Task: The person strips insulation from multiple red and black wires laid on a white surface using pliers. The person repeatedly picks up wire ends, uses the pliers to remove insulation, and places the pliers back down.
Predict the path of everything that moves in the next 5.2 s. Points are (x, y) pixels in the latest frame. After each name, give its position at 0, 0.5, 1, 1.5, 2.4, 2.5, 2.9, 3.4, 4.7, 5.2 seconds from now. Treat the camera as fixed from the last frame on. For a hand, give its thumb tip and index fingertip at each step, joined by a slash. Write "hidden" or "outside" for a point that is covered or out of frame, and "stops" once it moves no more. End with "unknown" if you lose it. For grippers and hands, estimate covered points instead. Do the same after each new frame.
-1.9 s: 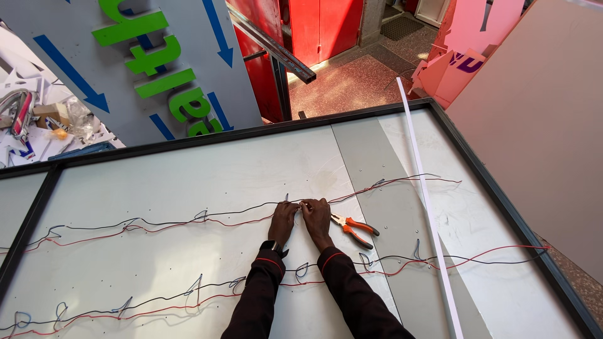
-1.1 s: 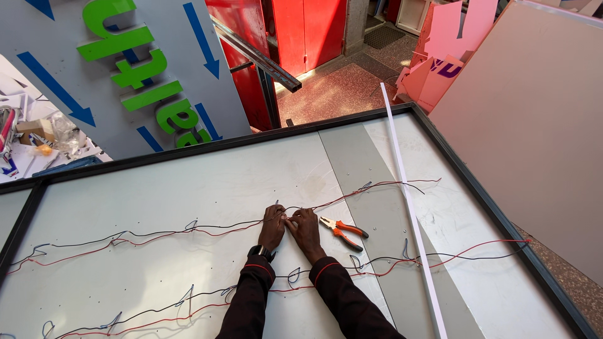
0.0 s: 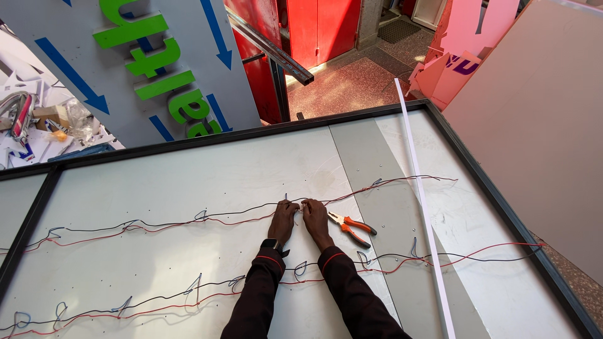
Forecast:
right hand: (300, 200)/(296, 198) (288, 214)/(294, 210) (296, 203)/(298, 206) (293, 204)/(292, 204) (286, 208)/(291, 210) (287, 211)/(292, 210) (290, 211)/(293, 208) (291, 203)/(290, 206) (290, 207)/(291, 209) (292, 202)/(291, 210)

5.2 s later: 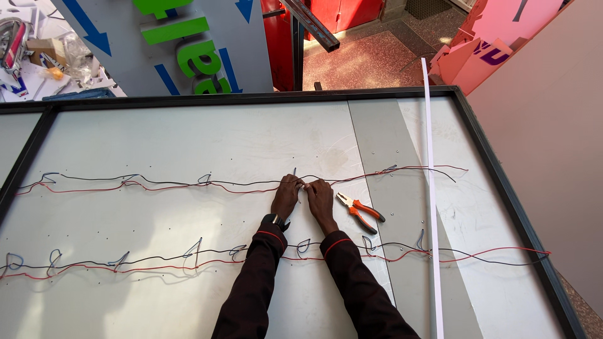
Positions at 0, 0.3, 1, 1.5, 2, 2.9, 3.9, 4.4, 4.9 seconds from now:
left hand: (309, 178)/(311, 182) (308, 178)/(308, 181) (307, 176)/(310, 180) (307, 176)/(310, 180) (308, 177)/(308, 171) (305, 172)/(300, 165) (290, 189)/(291, 186) (295, 186)/(300, 189) (301, 177)/(305, 177)
right hand: (302, 179)/(301, 187) (303, 180)/(306, 177) (298, 188)/(300, 190) (300, 181)/(302, 179) (303, 179)/(305, 187) (308, 176)/(304, 188) (301, 181)/(301, 184) (299, 182)/(299, 182) (302, 175)/(304, 175)

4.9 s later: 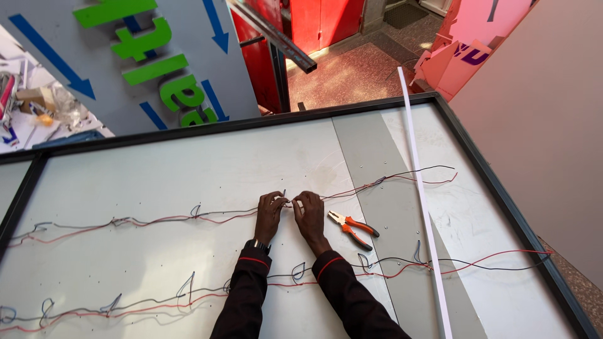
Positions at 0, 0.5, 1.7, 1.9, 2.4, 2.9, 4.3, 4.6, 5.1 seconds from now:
right hand: (289, 198)/(291, 197) (285, 190)/(286, 191) (284, 191)/(286, 191) (282, 191)/(283, 199) (288, 207)/(285, 204) (284, 195)/(285, 194) (283, 207)/(283, 201) (280, 196)/(276, 193) (280, 191)/(282, 193)

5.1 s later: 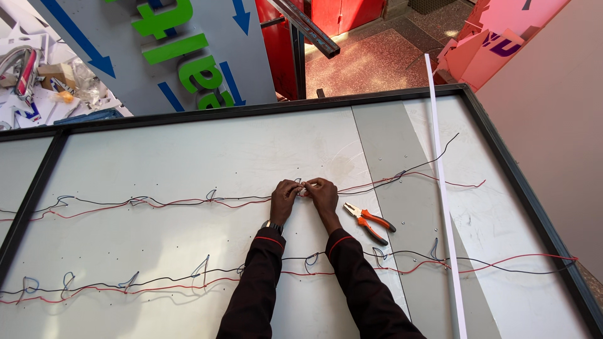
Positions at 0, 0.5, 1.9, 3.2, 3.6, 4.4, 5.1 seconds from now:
right hand: (298, 180)/(300, 182) (298, 183)/(298, 186) (305, 181)/(306, 175) (302, 188)/(299, 185) (297, 186)/(295, 183) (301, 182)/(301, 182) (306, 190)/(303, 179)

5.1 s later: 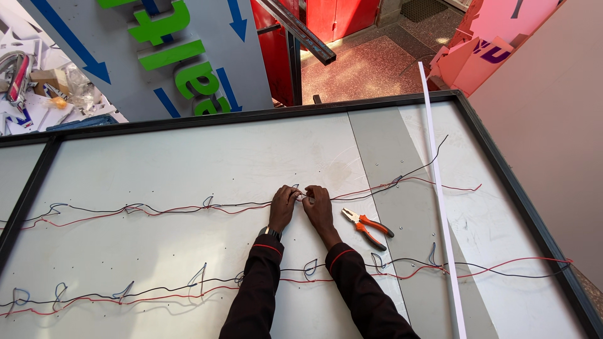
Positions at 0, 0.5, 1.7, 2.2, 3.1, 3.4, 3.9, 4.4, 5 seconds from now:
orange-handled pliers: (363, 223) (363, 223) (363, 223) (363, 223) (363, 223) (363, 223) (364, 221) (374, 219) (400, 206)
red and black wire pair: (258, 204) (259, 206) (258, 205) (260, 205) (260, 205) (260, 206) (272, 203) (310, 202) (313, 199)
left hand: (304, 187)/(307, 190) (305, 190)/(308, 191) (304, 188)/(306, 189) (303, 188)/(307, 190) (304, 187)/(306, 188) (304, 188)/(307, 190) (317, 194)/(325, 195) (376, 197)/(370, 195) (389, 188)/(389, 189)
right hand: (304, 196)/(301, 185) (296, 190)/(297, 190) (295, 189)/(296, 191) (293, 189)/(296, 194) (298, 188)/(295, 200) (298, 192)/(300, 190) (343, 240)/(353, 225) (371, 224)/(378, 230) (391, 210)/(394, 209)

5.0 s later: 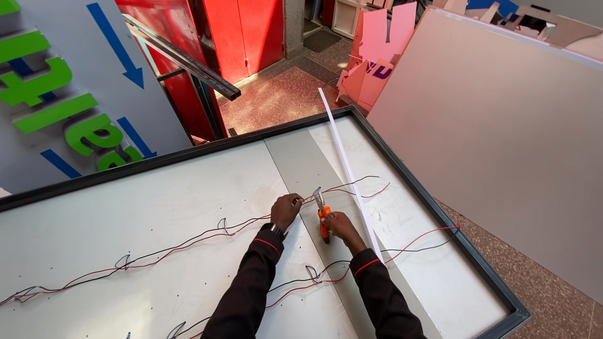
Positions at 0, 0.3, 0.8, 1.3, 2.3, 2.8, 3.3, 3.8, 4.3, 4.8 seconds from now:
orange-handled pliers: (323, 213) (319, 210) (335, 213) (331, 215) (317, 210) (318, 207) (320, 202) (321, 201) stops
left hand: (308, 198)/(309, 200) (310, 199)/(308, 203) (301, 203)/(297, 191) (301, 214)/(298, 207) (309, 200)/(307, 204) (304, 195)/(314, 201) (283, 194)/(292, 183) (279, 195)/(292, 181) (280, 197)/(296, 195) (281, 197)/(296, 195)
right hand: (315, 219)/(319, 217) (311, 216)/(315, 218) (322, 220)/(325, 219) (326, 233)/(327, 232) (311, 225)/(313, 228) (306, 221)/(320, 224) (309, 215)/(321, 221) (318, 210)/(326, 213) (322, 200)/(330, 203) (319, 209)/(331, 203)

